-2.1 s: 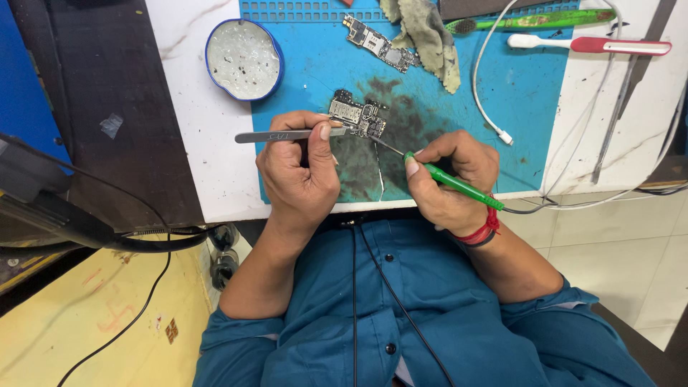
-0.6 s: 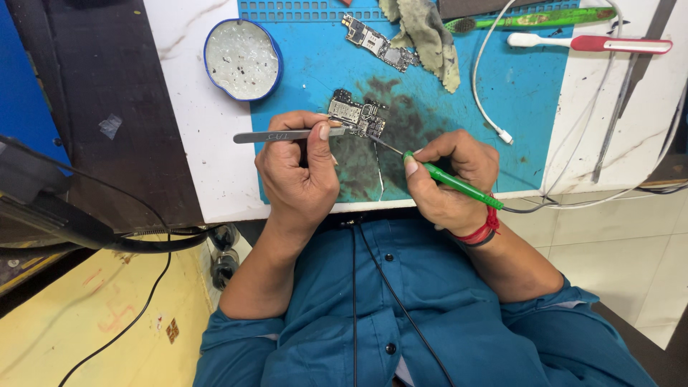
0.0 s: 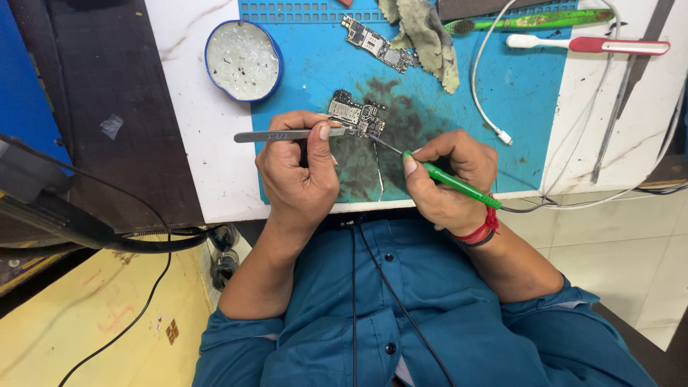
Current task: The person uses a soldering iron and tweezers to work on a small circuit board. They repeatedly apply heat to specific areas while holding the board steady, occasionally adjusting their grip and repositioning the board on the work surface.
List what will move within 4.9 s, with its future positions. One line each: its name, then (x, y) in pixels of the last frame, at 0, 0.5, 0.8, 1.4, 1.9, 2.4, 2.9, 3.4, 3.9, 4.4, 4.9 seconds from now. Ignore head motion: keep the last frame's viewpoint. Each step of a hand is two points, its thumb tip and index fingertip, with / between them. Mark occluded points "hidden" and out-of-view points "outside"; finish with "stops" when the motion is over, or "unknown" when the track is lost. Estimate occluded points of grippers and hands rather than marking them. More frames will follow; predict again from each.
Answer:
green-handled soldering iron: (435, 173) (437, 174) (437, 174) (437, 174) (437, 172) (437, 168) (436, 170) (436, 169) (436, 170) (439, 157) (410, 143)
right hand: (411, 157)/(424, 158) (411, 159)/(424, 160) (412, 158)/(425, 158) (412, 158)/(424, 158) (412, 156)/(425, 157) (413, 152)/(427, 152) (413, 155)/(426, 154) (413, 155)/(428, 153) (413, 155)/(426, 154) (414, 148)/(413, 132) (378, 146)/(387, 107)

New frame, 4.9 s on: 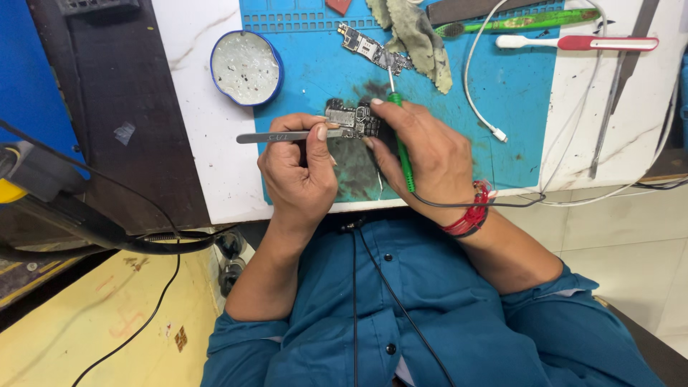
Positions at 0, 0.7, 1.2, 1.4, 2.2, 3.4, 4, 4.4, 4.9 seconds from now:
green-handled soldering iron: (401, 137) (406, 116) (423, 146) (420, 143) (420, 147) stops
metal tweezers: (294, 135) (282, 137) (281, 133) (282, 134) (284, 134) (273, 169) (274, 142) stops
left hand: (322, 125)/(320, 125) (313, 124)/(309, 117) (312, 121)/(309, 113) (312, 122)/(310, 116) (313, 122)/(310, 118) (298, 152)/(279, 138) (306, 128)/(300, 122) stops
right hand: (372, 141)/(377, 102) (382, 134)/(408, 80) (402, 138)/(412, 131) (399, 135)/(411, 131) (397, 137)/(409, 136) stops

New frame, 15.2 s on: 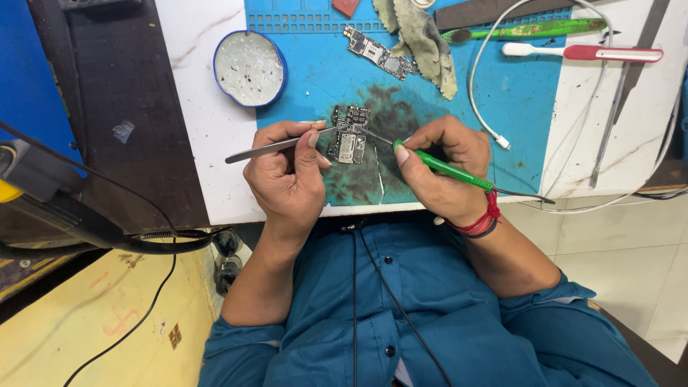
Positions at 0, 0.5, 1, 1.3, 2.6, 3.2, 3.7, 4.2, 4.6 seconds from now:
green-handled soldering iron: (426, 159) (425, 159) (423, 158) (423, 158) (423, 159) (424, 159) (424, 159) (389, 143) (394, 142)
metal tweezers: (283, 144) (282, 144) (282, 143) (282, 144) (282, 144) (283, 144) (283, 144) (282, 145) (269, 147)
left hand: (314, 133)/(307, 126) (313, 132)/(307, 125) (312, 132)/(307, 125) (313, 132)/(307, 126) (313, 133)/(306, 126) (313, 132)/(307, 125) (312, 133)/(308, 126) (312, 133)/(306, 126) (293, 136)/(282, 129)
right hand: (402, 146)/(414, 147) (402, 148)/(414, 148) (400, 145)/(412, 146) (400, 145)/(411, 144) (400, 147)/(412, 146) (400, 148)/(412, 148) (401, 148)/(413, 148) (384, 160)/(370, 124) (371, 158)/(367, 121)

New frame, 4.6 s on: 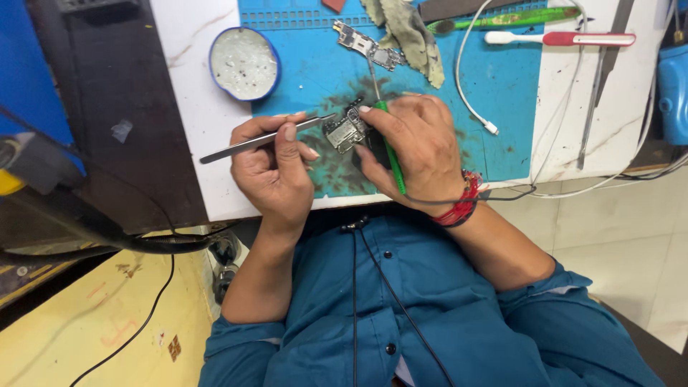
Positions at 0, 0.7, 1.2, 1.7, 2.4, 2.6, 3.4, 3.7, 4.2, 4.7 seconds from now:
green-handled soldering iron: (388, 131) (385, 130) (433, 121) (430, 165) (421, 164) stops
metal tweezers: (265, 139) (274, 140) (281, 136) (286, 136) stops
left hand: (289, 127)/(278, 120) (302, 129)/(293, 122) (310, 126)/(304, 120) (315, 126)/(310, 120) stops
right hand: (366, 148)/(362, 110) (357, 147)/(361, 109) (418, 132)/(424, 99) (407, 155)/(417, 149) (399, 155)/(410, 151) stops

